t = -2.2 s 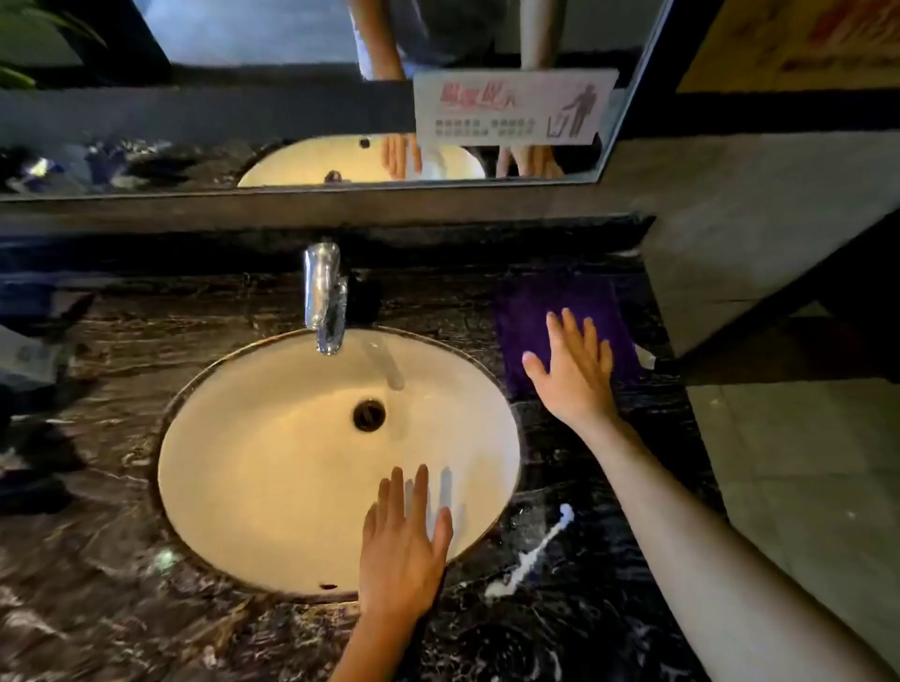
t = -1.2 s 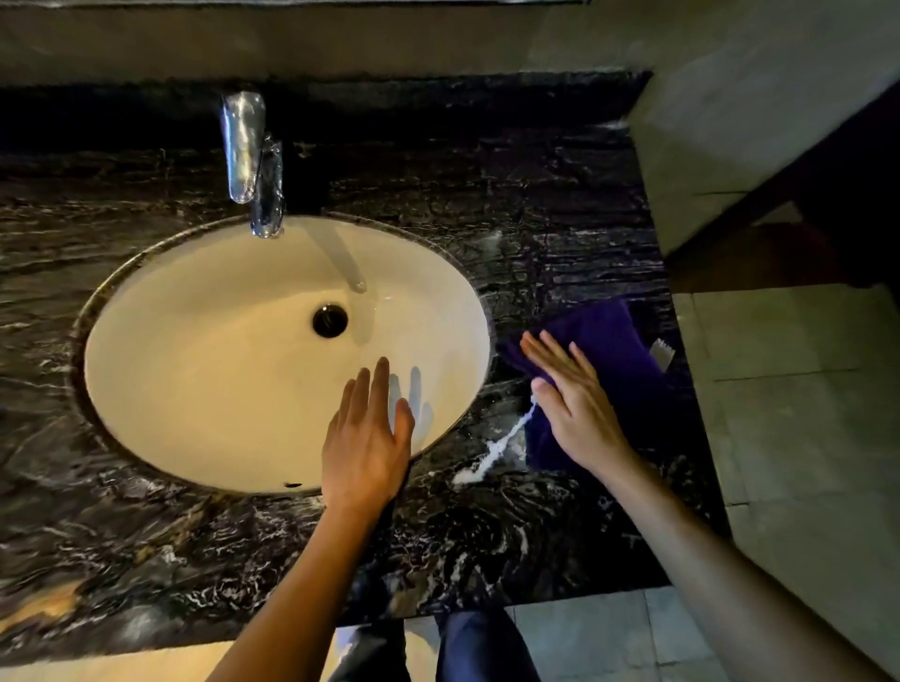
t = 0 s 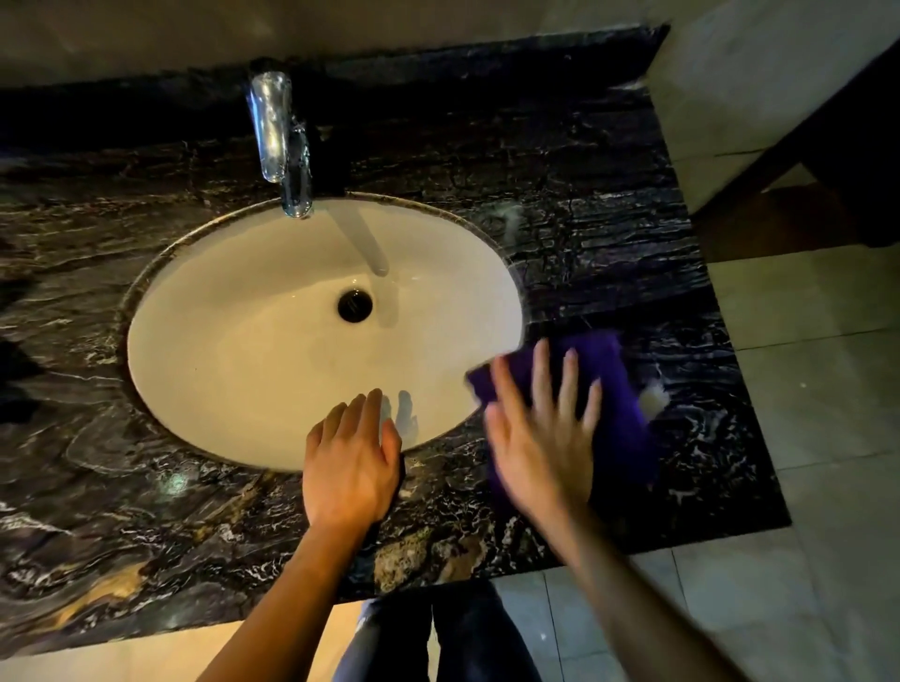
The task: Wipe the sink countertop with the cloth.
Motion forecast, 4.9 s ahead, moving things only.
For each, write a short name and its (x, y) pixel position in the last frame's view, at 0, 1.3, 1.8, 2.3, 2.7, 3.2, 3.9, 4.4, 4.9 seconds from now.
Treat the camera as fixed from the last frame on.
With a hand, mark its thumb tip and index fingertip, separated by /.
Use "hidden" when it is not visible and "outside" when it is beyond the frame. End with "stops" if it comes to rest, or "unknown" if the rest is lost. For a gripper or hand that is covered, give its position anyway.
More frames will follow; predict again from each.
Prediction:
purple cloth: (565, 419) (501, 457) (351, 540) (494, 487) (433, 525) (159, 539) (60, 536) (198, 540) (34, 539)
left hand: (387, 420)/(377, 399) (235, 467)/(232, 467) (233, 467)/(231, 468) (232, 465)/(227, 473) (228, 465)/(236, 460) outside outside outside outside
right hand: (491, 408)/(506, 359) (461, 428)/(489, 386) (295, 532)/(313, 472) (446, 447)/(481, 406) (382, 494)/(405, 442) (84, 567)/(81, 502) outside (175, 578)/(140, 532) outside

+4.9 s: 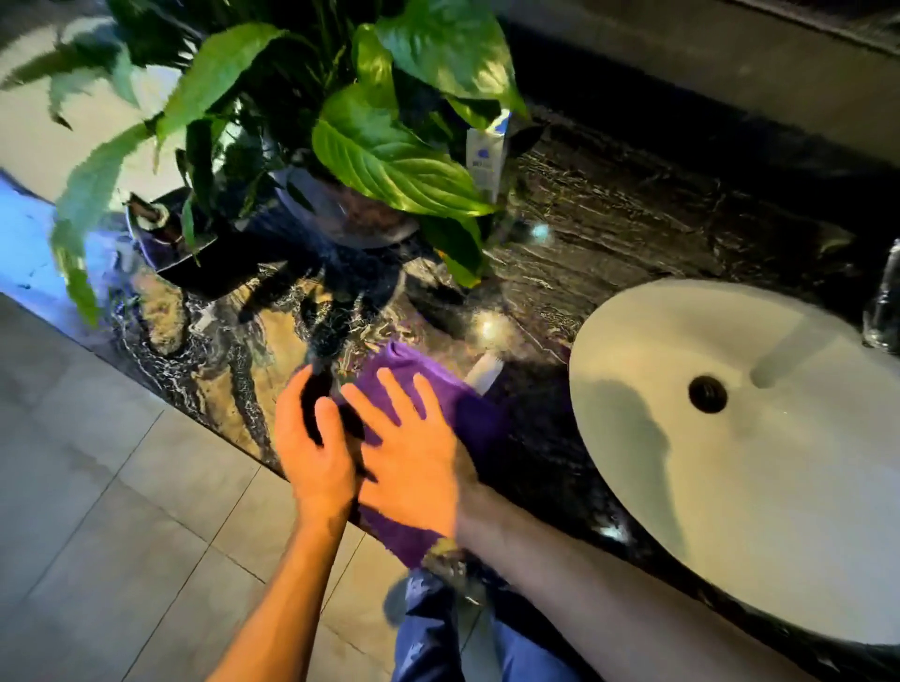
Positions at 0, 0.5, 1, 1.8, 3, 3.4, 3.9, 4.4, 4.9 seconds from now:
purple cloth: (419, 443) (533, 318) (769, 256) (778, 255) outside outside outside outside outside
left hand: (320, 397)/(313, 371) (478, 326)/(459, 302) (542, 266)/(512, 241) (541, 261)/(515, 248) (656, 559)/(663, 532) (790, 620)/(785, 591) (857, 608)/(828, 584) (885, 611)/(874, 614) outside
right hand: (363, 474)/(352, 437) (481, 346)/(466, 308) (724, 232)/(735, 202) (736, 223)/(747, 202) (756, 640)/(776, 596) (753, 650)/(806, 619) outside outside outside

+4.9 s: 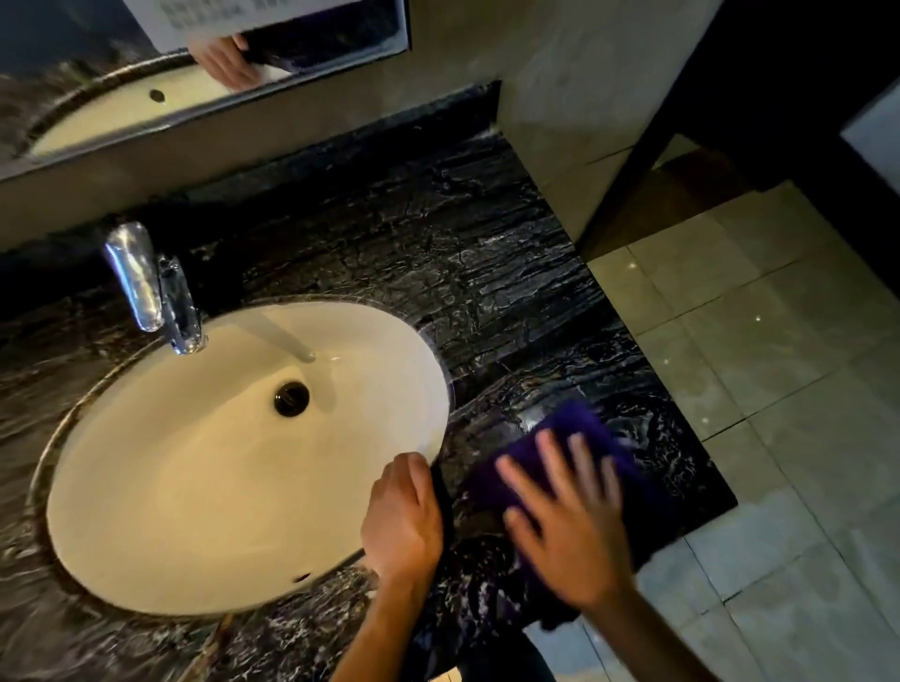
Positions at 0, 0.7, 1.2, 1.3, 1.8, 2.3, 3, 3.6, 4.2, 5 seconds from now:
purple cloth: (570, 499) (531, 428) (519, 343) (570, 411) (500, 223) (476, 243) (455, 289) (361, 233) (337, 253) (553, 392)
left hand: (411, 457)/(426, 475) (426, 401)/(442, 417) (439, 396)/(435, 395) (444, 399)/(439, 399) (453, 393)/(448, 401) (466, 354)/(416, 356) (470, 360)/(423, 349) (458, 347)/(411, 353) (468, 354)/(412, 353) (441, 356)/(414, 357)
right hand: (513, 511)/(510, 455) (463, 469)/(449, 414) (475, 371)/(472, 325) (517, 425)/(522, 381) (448, 235)/(448, 199) (423, 265)/(414, 224) (436, 343)/(401, 317) (320, 256)/(296, 235) (299, 288)/(275, 263) (494, 417)/(485, 366)

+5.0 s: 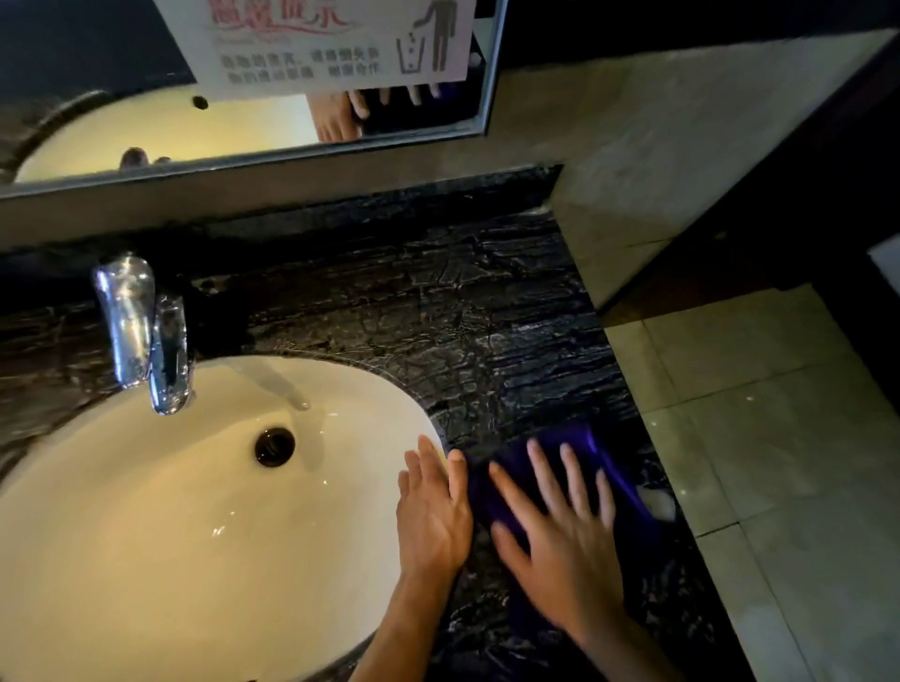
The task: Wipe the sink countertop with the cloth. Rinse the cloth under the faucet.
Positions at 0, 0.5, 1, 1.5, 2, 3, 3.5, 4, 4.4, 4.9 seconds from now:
purple cloth: (570, 520) (551, 537) (513, 453) (501, 466) (499, 459) (212, 481) (203, 435) (262, 421) (241, 425) (144, 456)
chrome faucet handle: (127, 318) (127, 318) (127, 318) (140, 322) (140, 313) (162, 321) stops
left hand: (452, 457)/(418, 437) (426, 525)/(431, 512) (328, 681)/(343, 671) (100, 387)/(135, 372) (119, 351)/(130, 363) (171, 482)/(199, 470) (141, 436)/(162, 425) (209, 459)/(212, 414) (188, 425)/(182, 422) (76, 443)/(88, 438)
right hand: (499, 534)/(497, 469) (491, 545)/(500, 485) (455, 443)/(470, 400) (434, 445)/(464, 387) (428, 443)/(464, 384) (212, 438)/(225, 419) (268, 392)/(265, 372) (317, 427)/(307, 382) (298, 415)/(302, 405) (226, 406)/(218, 415)

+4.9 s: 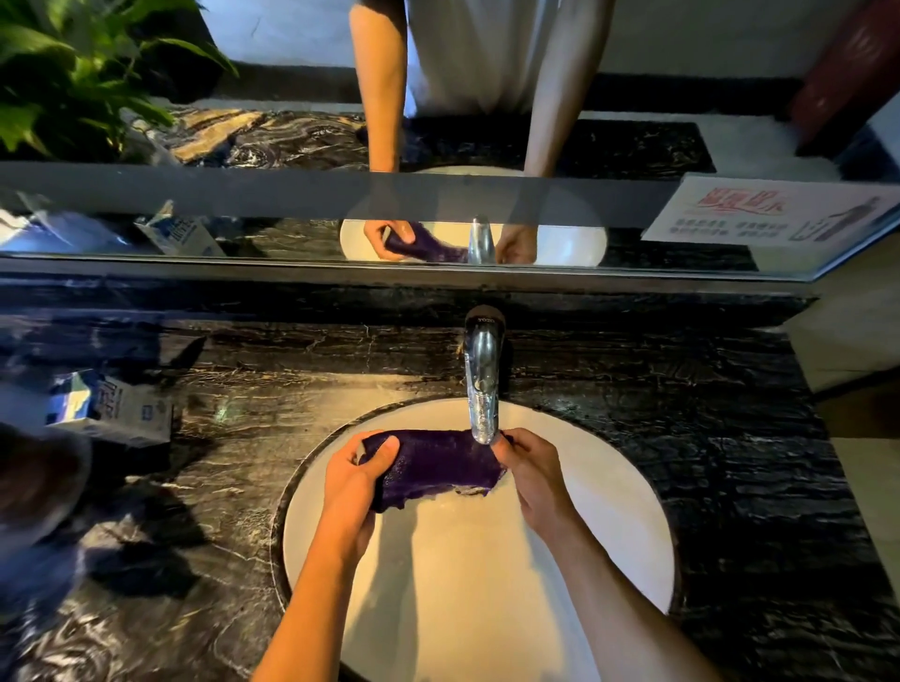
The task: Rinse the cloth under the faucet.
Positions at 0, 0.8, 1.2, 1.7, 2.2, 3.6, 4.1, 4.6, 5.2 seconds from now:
purple cloth: (433, 465) (464, 472) (479, 465) (489, 453) (457, 474) (489, 470) (465, 448) (460, 465) (502, 460)
left hand: (397, 443)/(400, 439) (421, 457)/(424, 440) (444, 442)/(458, 441) (476, 446)/(484, 453) (444, 435)/(448, 451) (459, 445)/(464, 431) unknown
right hand: (491, 440)/(486, 447) (493, 453)/(492, 440) (509, 435)/(503, 428) (465, 432)/(474, 434) (457, 423)/(455, 435) (513, 450)/(512, 432) (443, 437)/(462, 439) (497, 411)/(482, 443) (543, 430)/(529, 429)

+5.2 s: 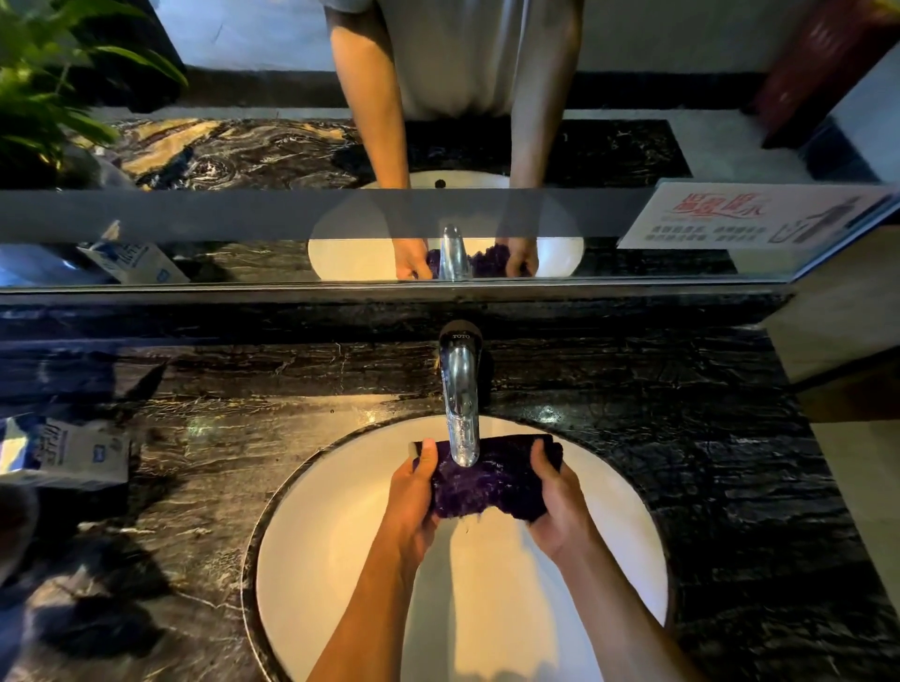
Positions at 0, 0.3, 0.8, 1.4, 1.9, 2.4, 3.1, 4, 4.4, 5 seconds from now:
purple cloth: (487, 478) (471, 484) (456, 501) (504, 477) (449, 462) (449, 522) (481, 480) (445, 482) (500, 478) (436, 477)
left hand: (436, 444)/(455, 451) (443, 429)/(466, 448) (444, 452)/(457, 472) (456, 451)/(462, 446) (450, 459)/(462, 471) (397, 493)/(403, 491) (432, 468)/(438, 459) (395, 461)/(403, 464) (448, 460)/(458, 456) (369, 477)/(405, 467)
right hand: (527, 445)/(513, 443) (454, 462)/(460, 447) (446, 440)/(450, 456) (545, 444)/(530, 446) (428, 444)/(451, 446) (491, 461)/(476, 488) (518, 458)/(513, 447) (476, 458)/(472, 447) (530, 457)/(532, 445) (471, 470)/(467, 454)

